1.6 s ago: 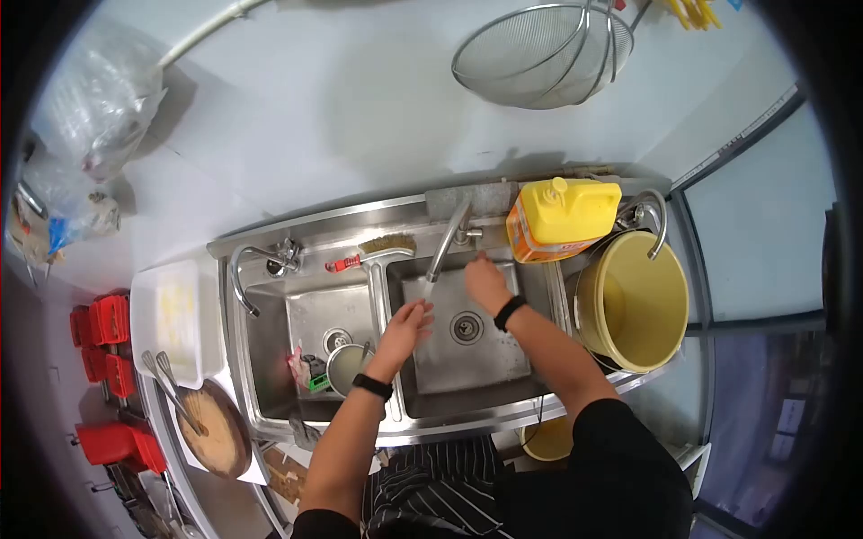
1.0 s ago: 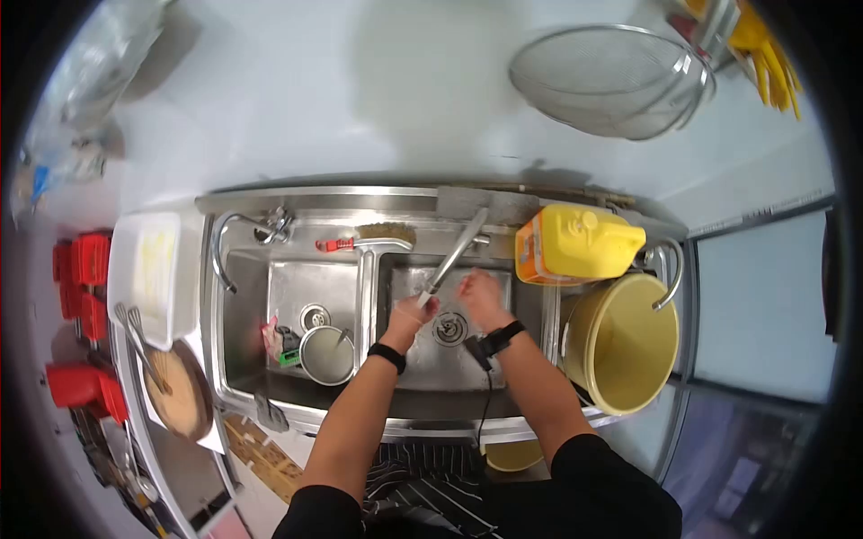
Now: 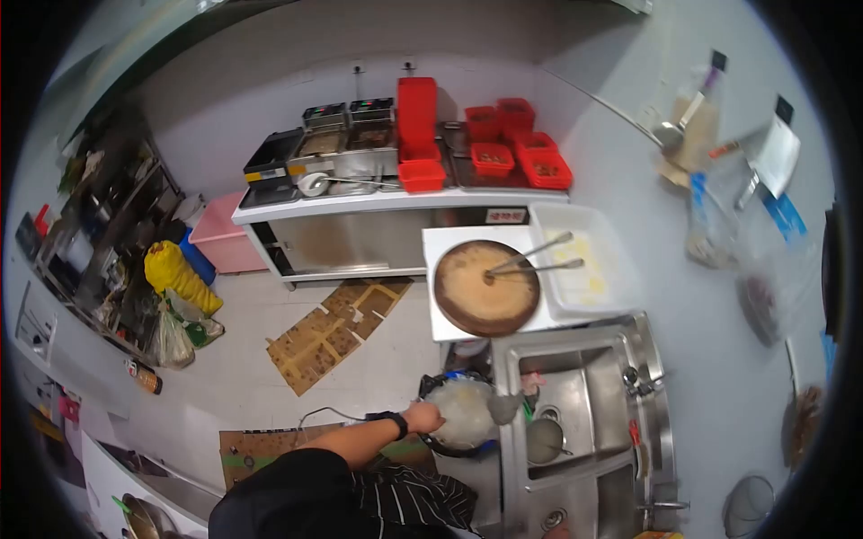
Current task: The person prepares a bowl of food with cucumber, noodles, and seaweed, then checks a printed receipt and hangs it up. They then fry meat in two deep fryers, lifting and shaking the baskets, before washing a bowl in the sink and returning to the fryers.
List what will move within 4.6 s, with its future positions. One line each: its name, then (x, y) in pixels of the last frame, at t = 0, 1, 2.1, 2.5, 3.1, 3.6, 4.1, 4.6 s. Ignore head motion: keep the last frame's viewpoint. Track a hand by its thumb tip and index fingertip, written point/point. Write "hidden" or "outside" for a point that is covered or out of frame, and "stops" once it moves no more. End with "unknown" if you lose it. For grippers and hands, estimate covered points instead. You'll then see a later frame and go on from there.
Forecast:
left hand: (445, 422)/(431, 423) (243, 350)/(242, 353) (314, 155)/(316, 157) stops
right hand: (555, 524)/(561, 528) (369, 307)/(378, 301) (397, 258)/(403, 261) (391, 256)/(391, 259) (388, 250)/(388, 253) (391, 249)/(390, 250) (387, 251)/(387, 253) (389, 258)/(389, 261)

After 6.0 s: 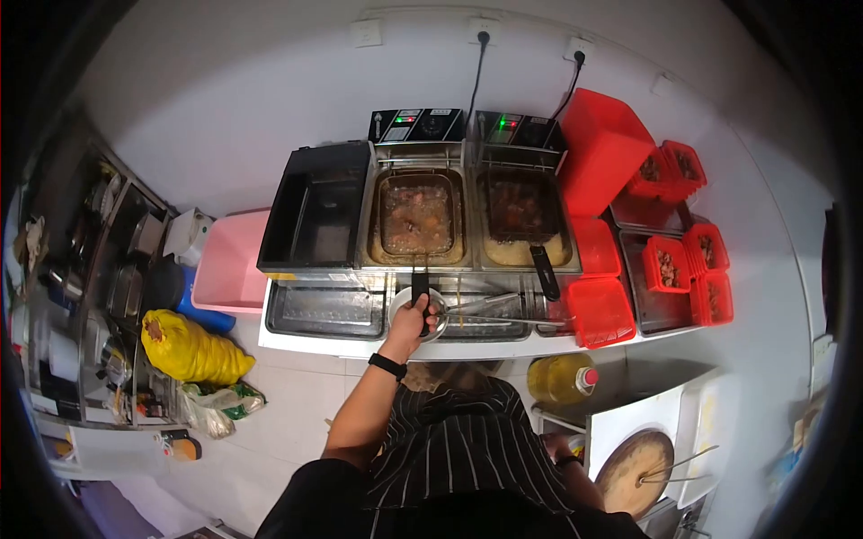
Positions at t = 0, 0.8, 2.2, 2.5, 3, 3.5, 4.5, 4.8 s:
wire fryer basket with black handle: (417, 217) (423, 219) (418, 217) (420, 221) (425, 221) (431, 217) stops
wire fryer basket with black handle: (519, 208) (519, 208) (521, 223) (524, 230) (526, 231) (526, 229) (520, 220) (518, 221)
right hand: (537, 443)/(538, 445) (572, 310)/(560, 316) (531, 297)/(532, 302) (532, 300)/(535, 309) stops

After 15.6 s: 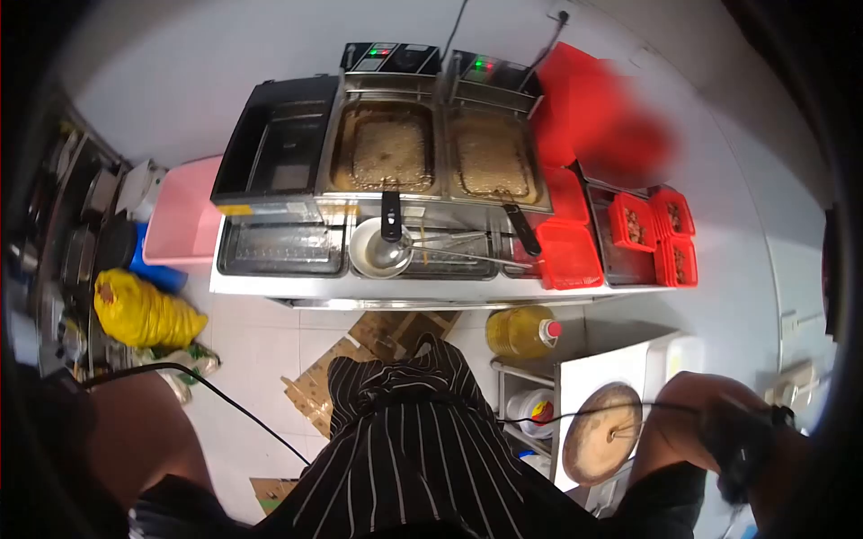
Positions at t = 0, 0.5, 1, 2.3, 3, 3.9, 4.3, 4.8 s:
wire fryer basket with black handle: (390, 152) (390, 152) (390, 152) (405, 136) (400, 136) (399, 138) (398, 139) (401, 132)
wire fryer basket with black handle: (491, 159) (491, 159) (491, 159) (509, 151) (504, 150) (509, 151) (503, 152) (502, 146)

